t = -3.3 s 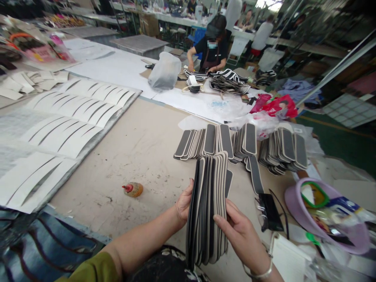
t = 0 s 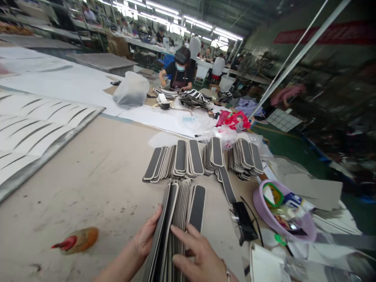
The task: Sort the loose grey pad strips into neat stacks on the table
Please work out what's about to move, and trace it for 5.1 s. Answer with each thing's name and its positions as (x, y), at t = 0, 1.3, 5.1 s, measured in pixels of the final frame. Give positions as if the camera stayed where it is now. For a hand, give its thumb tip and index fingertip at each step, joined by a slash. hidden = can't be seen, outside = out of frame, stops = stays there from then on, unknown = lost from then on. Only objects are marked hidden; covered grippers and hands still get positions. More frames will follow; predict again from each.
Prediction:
stack of grey pad strips: (172, 231) (217, 237) (197, 206)
stack of grey pad strips: (226, 184) (226, 184) (220, 167)
left hand: (165, 207)/(181, 216) (222, 213)/(219, 213) unknown
right hand: (183, 251)/(176, 223) (231, 247)/(230, 237) (216, 163)/(215, 165)

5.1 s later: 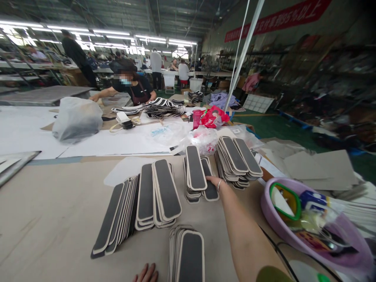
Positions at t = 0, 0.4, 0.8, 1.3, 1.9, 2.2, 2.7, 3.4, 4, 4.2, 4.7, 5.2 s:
stack of grey pad strips: (209, 182) (225, 211) (227, 264) hidden hidden hidden hidden hidden hidden hidden hidden hidden
right hand: (202, 180)/(202, 182) (223, 215)/(230, 212) (231, 279)/(237, 261) unknown

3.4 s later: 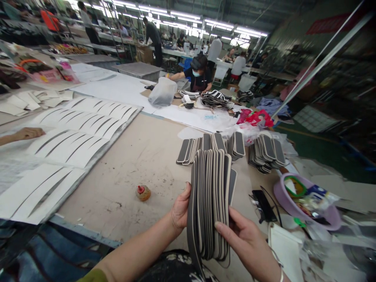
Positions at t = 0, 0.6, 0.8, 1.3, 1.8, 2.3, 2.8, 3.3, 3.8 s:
stack of grey pad strips: (214, 205) (215, 204) (215, 205) (214, 203) (214, 200) (215, 190) (242, 203) (262, 212) (238, 194)
small stack of grey pad strips: (196, 210) (194, 210) (193, 212) (192, 209) (192, 205) (196, 197) (198, 189) (182, 165) (187, 161)
left hand: (190, 184)/(209, 193) (189, 184)/(209, 192) (189, 184)/(209, 194) (188, 183)/(207, 192) (188, 181)/(208, 189) (189, 180)/(209, 187) (193, 178)/(204, 184) (184, 157)/(182, 159) (223, 182)/(216, 178)
right hand: (218, 223)/(211, 205) (222, 221)/(227, 192) (220, 222)/(215, 201) (208, 220)/(213, 214) (209, 214)/(215, 205) (210, 210)/(211, 185) unknown

